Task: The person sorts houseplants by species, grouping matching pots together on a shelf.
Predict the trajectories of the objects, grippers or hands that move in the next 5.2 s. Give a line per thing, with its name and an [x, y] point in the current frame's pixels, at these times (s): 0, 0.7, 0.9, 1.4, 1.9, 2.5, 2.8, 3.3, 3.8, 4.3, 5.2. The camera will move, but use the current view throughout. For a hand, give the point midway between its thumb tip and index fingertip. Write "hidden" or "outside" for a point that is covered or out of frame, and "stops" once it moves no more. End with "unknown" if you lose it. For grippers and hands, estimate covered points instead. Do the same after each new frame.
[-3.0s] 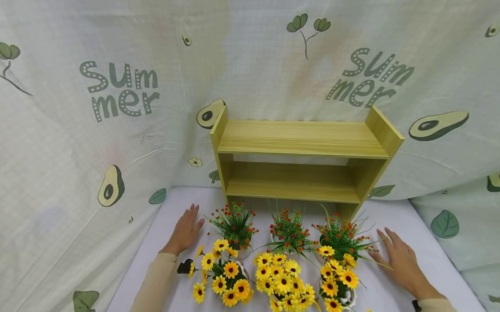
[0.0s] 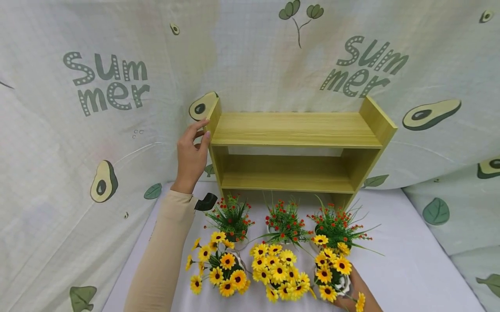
sunflowers in white pot with twine: [333, 274] [328, 283] [334, 279] [351, 255] [368, 189] [362, 107] [355, 101] stops
right hand: [339, 273] [337, 279] [346, 281] [356, 255] [373, 193] [361, 110] [357, 100] [363, 104] [380, 112] [402, 186] [358, 256]

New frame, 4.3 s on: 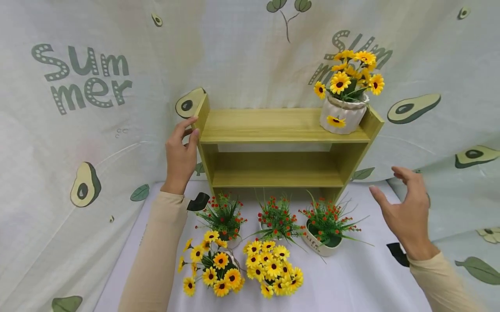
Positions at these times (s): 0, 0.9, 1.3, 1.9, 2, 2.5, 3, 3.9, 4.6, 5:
red-flowered plant in lettered pot: [325, 228] [325, 228] [328, 229] [329, 229] [332, 228] [343, 215] [336, 183] [325, 165] stops
right hand: [388, 178] [347, 246] [339, 244] [337, 242] [339, 243] [351, 231] [342, 197] [330, 175] [331, 174] [321, 223]

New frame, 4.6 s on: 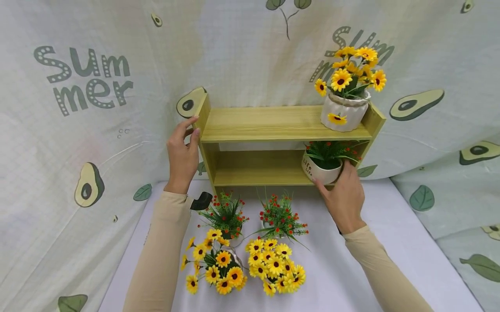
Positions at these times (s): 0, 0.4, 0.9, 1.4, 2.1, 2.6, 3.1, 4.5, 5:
dense sunflowers in white ribbed pot: [275, 267] [275, 267] [275, 267] [276, 266] [275, 267] [282, 273] [307, 263] [283, 115] [281, 96]
right hand: [333, 172] [323, 221] [304, 263] [283, 278] [279, 272] [285, 276] [312, 249] [290, 127] [284, 106]

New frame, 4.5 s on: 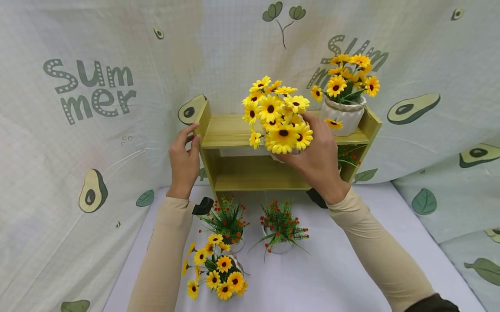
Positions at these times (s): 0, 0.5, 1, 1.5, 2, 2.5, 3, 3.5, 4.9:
dense sunflowers in white ribbed pot: [280, 120] [278, 102] [280, 96] stops
right hand: [287, 132] [281, 111] [284, 102] [287, 111] [294, 166] [313, 209] [307, 233] [292, 237] [282, 231]

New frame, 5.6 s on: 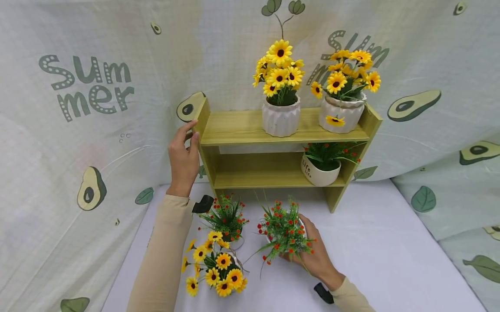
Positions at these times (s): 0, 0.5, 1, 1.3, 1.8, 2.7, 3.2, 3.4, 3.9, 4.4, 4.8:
red-flowered plant in white pot: [284, 231] [284, 214] [276, 181] [272, 169] [272, 164] stops
right hand: [292, 231] [298, 210] [285, 182] [282, 170] [278, 164] [277, 171] [268, 223] [256, 253] [232, 279] [224, 273] [223, 271]

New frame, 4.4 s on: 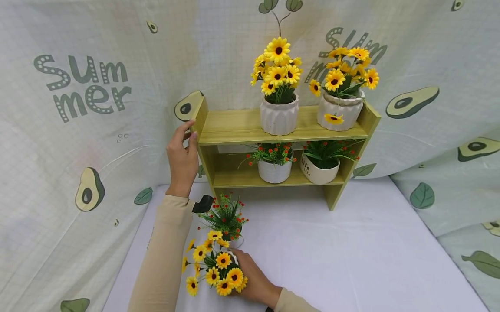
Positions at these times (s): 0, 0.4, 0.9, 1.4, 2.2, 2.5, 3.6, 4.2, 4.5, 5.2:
loose sunflowers in white ribbed pot: [217, 263] [217, 264] [218, 265] [230, 261] [270, 234] [268, 207] [215, 108] [213, 97] [217, 97] [221, 97]
right hand: [224, 273] [223, 271] [223, 270] [236, 265] [275, 235] [275, 208] [231, 114] [223, 106] [223, 102] [231, 128]

